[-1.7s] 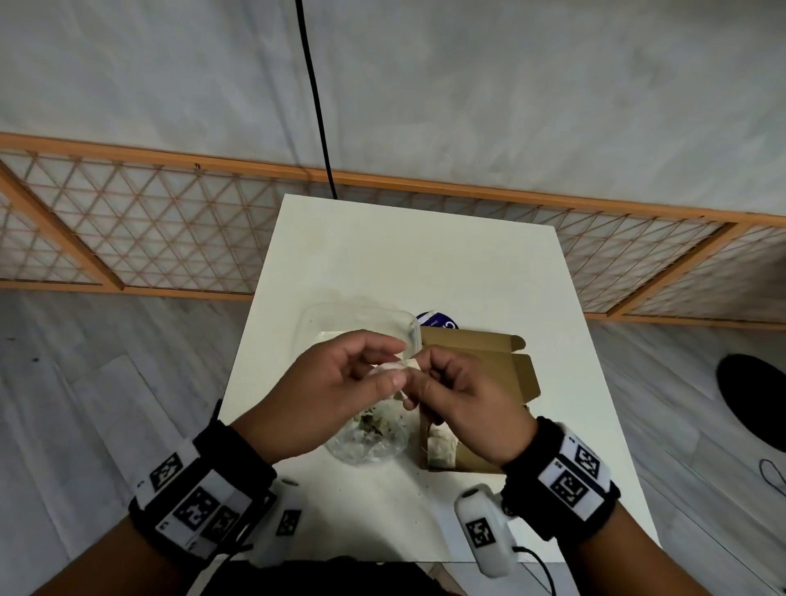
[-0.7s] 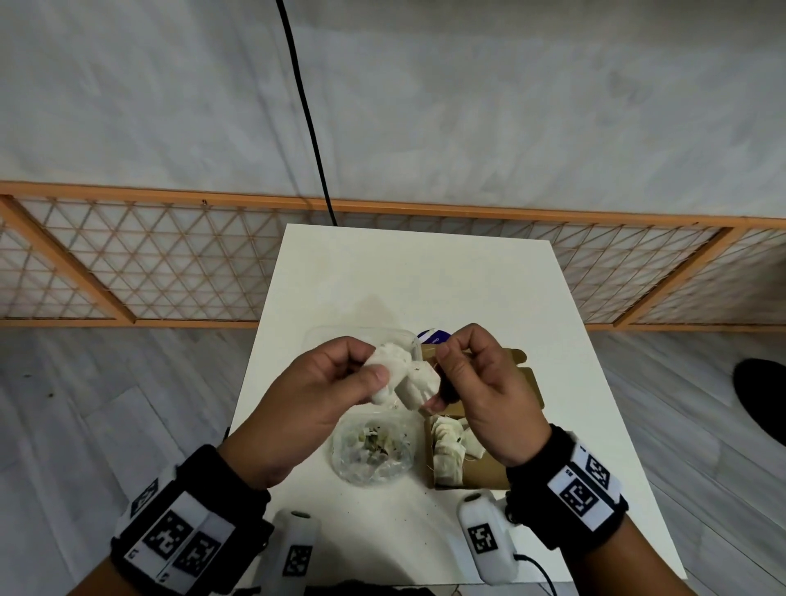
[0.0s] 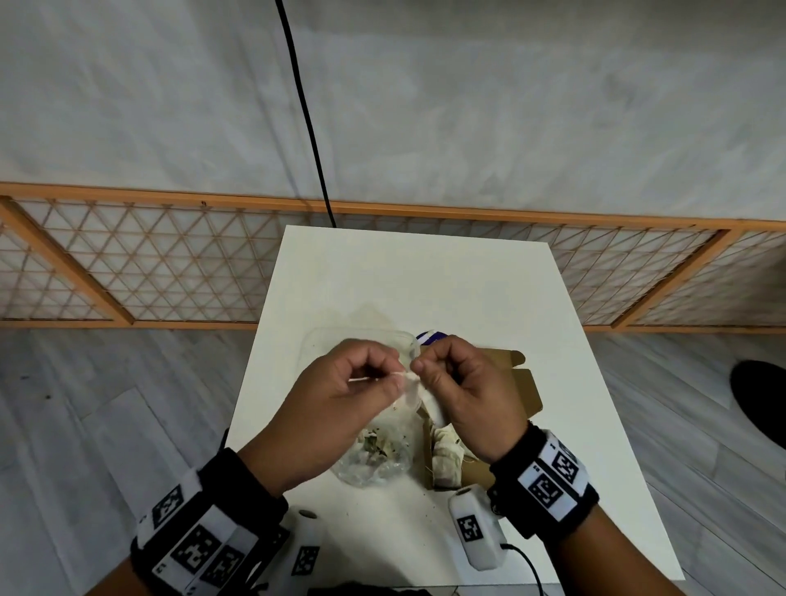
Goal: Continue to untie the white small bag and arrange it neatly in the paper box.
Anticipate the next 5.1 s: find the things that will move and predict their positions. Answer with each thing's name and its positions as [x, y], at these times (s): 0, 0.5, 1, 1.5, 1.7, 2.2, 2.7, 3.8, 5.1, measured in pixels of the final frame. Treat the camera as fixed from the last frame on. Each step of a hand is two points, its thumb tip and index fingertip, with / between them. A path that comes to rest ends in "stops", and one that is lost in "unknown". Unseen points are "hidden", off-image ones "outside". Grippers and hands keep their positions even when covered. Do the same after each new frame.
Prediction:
small white tea bag: [418, 391] [314, 312] [400, 393] [405, 399] [402, 392] [405, 379] [415, 371] [472, 436] hidden
left hand: [400, 383]/[399, 380] [311, 296]/[319, 290] [405, 385]/[412, 366] [408, 389]/[412, 399] [403, 378]/[408, 388] [408, 365]/[404, 328] [417, 358]/[413, 352] [350, 433]/[355, 437] [361, 461]/[353, 431]
right hand: [420, 362]/[424, 371] [419, 388]/[418, 393] [420, 368]/[412, 364] [439, 342]/[433, 340] [432, 361]/[422, 360] [439, 357]/[429, 359] [439, 358]/[427, 356] [474, 442]/[481, 436] [397, 423]/[398, 431]

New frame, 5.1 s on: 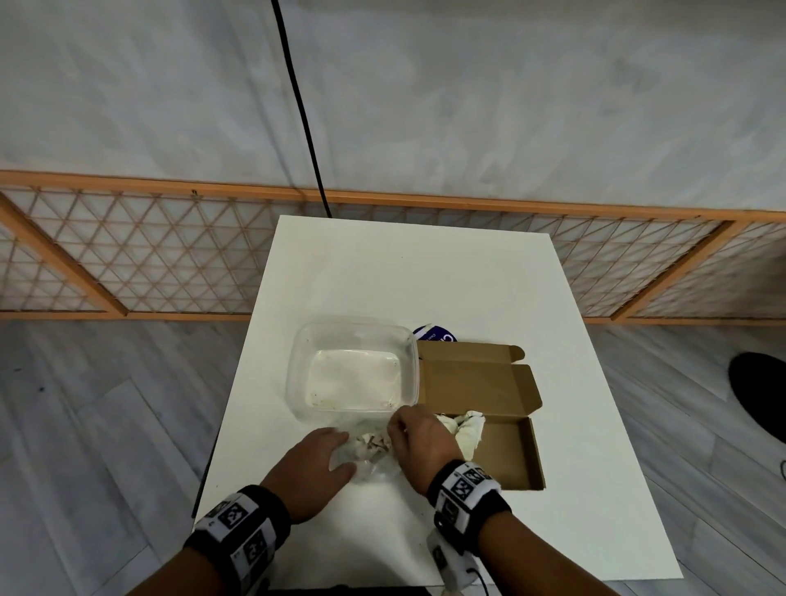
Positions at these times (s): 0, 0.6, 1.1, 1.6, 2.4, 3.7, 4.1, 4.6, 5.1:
small white tea bag: hidden hidden [420, 413] [439, 421] [422, 397] [377, 375] [334, 384] [349, 403] [433, 433]
left hand: [355, 461]/[347, 429] [382, 457]/[370, 406] [437, 420]/[449, 385] [452, 409]/[453, 402] [426, 377]/[425, 371] [373, 351]/[369, 356] [333, 357]/[331, 364] [346, 384]/[343, 394] [465, 449]/[453, 444]
right hand: [392, 422]/[394, 430] [415, 389]/[411, 392] [508, 337]/[502, 334] [501, 338]/[497, 335] [437, 396]/[434, 409] [397, 418]/[385, 423] [357, 427]/[377, 456] [421, 402]/[423, 415] [538, 352]/[530, 369]

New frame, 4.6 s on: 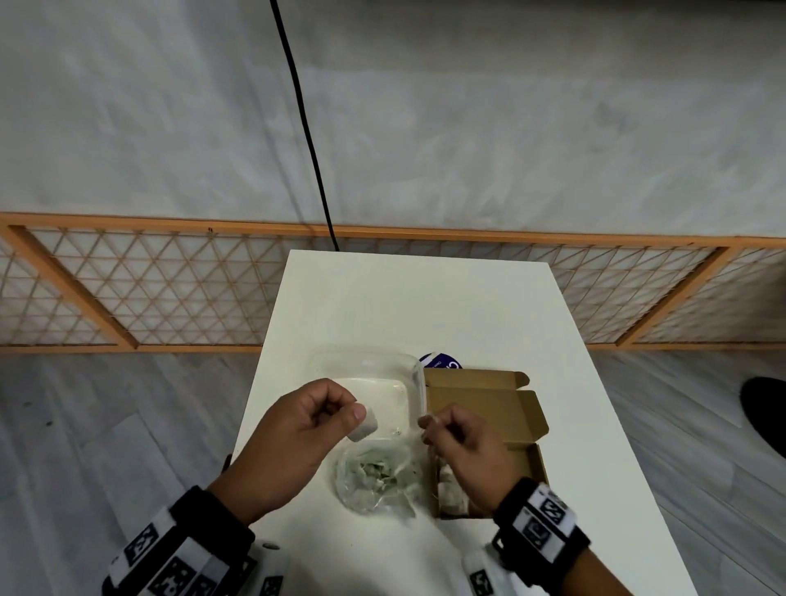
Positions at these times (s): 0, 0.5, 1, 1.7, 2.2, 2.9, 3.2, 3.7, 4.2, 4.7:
small white tea bag: [362, 425] [443, 452] [496, 453] [451, 443] [418, 409] [405, 420] [399, 422] [421, 454] [423, 441] [457, 415]
small white tea bag: hidden [447, 546] [447, 546] [447, 546] [447, 546] [421, 540] [432, 505] [460, 412] [437, 439] [461, 416]
left hand: [360, 408]/[357, 417] [474, 467]/[462, 463] [493, 452]/[486, 451] [450, 435]/[443, 433] [424, 405]/[428, 367] [407, 408]/[408, 408] [401, 415]/[403, 414] [426, 434]/[427, 433] [426, 416]/[428, 415] [425, 419]/[422, 389]
right hand: [430, 426]/[432, 439] [538, 373]/[531, 389] [553, 313]/[552, 329] [463, 403]/[460, 414] [448, 402]/[442, 396] [446, 551]/[439, 534] [441, 507]/[443, 516] [466, 417]/[445, 432] [437, 430]/[424, 454] [449, 432]/[447, 416]

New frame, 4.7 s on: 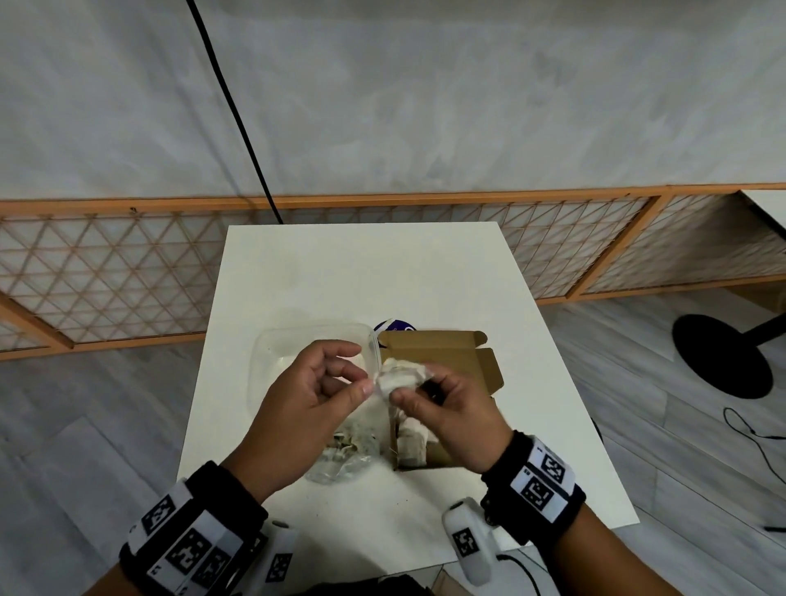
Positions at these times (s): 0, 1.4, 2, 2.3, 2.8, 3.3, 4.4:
small white tea bag: [402, 377] [430, 436] hidden hidden hidden hidden hidden
small white tea bag: [402, 377] [430, 436] hidden hidden hidden hidden hidden
small white tea bag: hidden hidden hidden hidden [338, 397] [335, 379] [303, 387]
left hand: [367, 385]/[362, 355] [318, 465]/[319, 454] [318, 474]/[323, 466] [328, 478]/[331, 465] [308, 446]/[305, 418] [338, 380]/[337, 363] [306, 384]/[311, 364]
right hand: [394, 395]/[391, 380] [433, 448]/[443, 421] [340, 456]/[328, 453] [352, 448]/[353, 447] [359, 392]/[358, 410] [359, 358]/[358, 379] [334, 444]/[322, 444]

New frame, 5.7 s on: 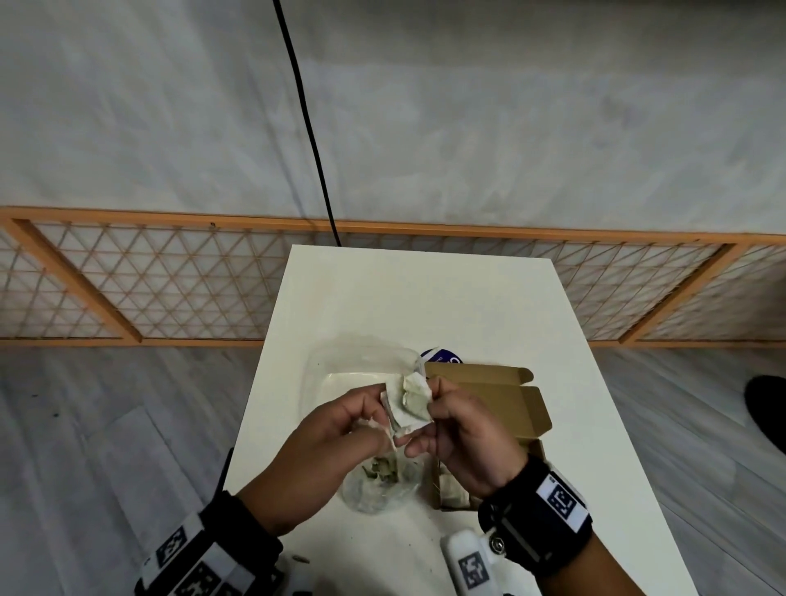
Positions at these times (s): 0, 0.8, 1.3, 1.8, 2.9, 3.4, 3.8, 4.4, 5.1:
small white tea bag: [407, 403] [404, 389] [409, 378] [378, 385] [379, 397] [403, 381] [413, 369] [367, 388] [398, 391]
left hand: [384, 443]/[378, 441] [382, 401]/[384, 397] [387, 393]/[387, 389] [369, 391]/[360, 388] [376, 398]/[376, 401] [386, 410]/[384, 403] [393, 414]/[395, 404] [376, 371]/[369, 344] [392, 379]/[389, 361]
right hand: [425, 412]/[411, 395] [432, 368]/[423, 375] [436, 365]/[421, 373] [471, 400]/[459, 391] [432, 391]/[425, 394] [429, 380]/[424, 379] [433, 372]/[428, 371] [439, 372]/[433, 346] [393, 401]/[417, 334]

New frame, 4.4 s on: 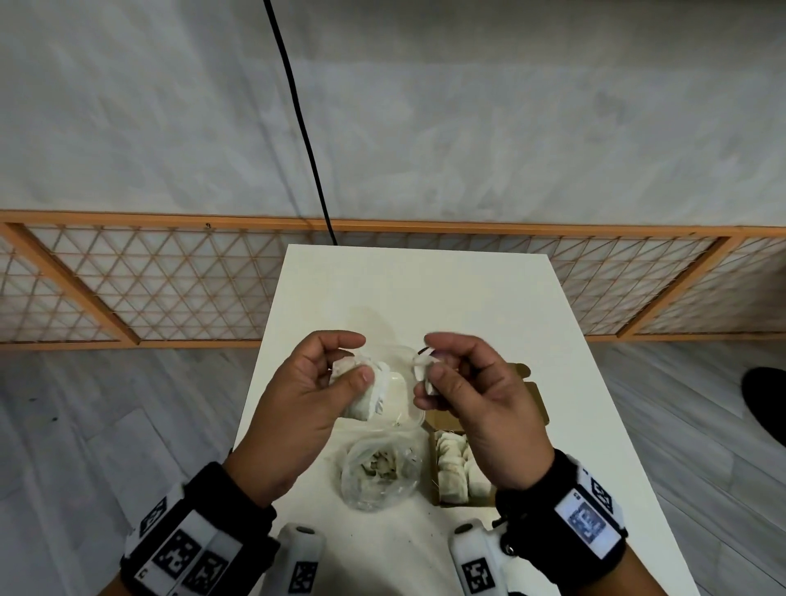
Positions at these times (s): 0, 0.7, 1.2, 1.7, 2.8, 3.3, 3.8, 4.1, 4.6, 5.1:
small white tea bag: [361, 387] [393, 389] [396, 396] [393, 398] [482, 476] [475, 461] [471, 470] [468, 475] [479, 476] [479, 476]
left hand: [371, 369]/[363, 343] [388, 377]/[384, 360] [386, 367]/[391, 375] [394, 392]/[392, 378] [350, 458]/[346, 450] [337, 467]/[332, 464] [337, 469]/[333, 466] [343, 465]/[339, 464] [354, 469]/[360, 469] [360, 475]/[358, 446]
right hand: [433, 370]/[428, 344] [388, 399]/[411, 332] [376, 413]/[411, 333] [425, 387]/[422, 358] [480, 479]/[487, 479] [466, 472]/[475, 458] [440, 457]/[437, 453] [464, 481]/[458, 480] [397, 463]/[391, 465] [378, 462]/[389, 469]

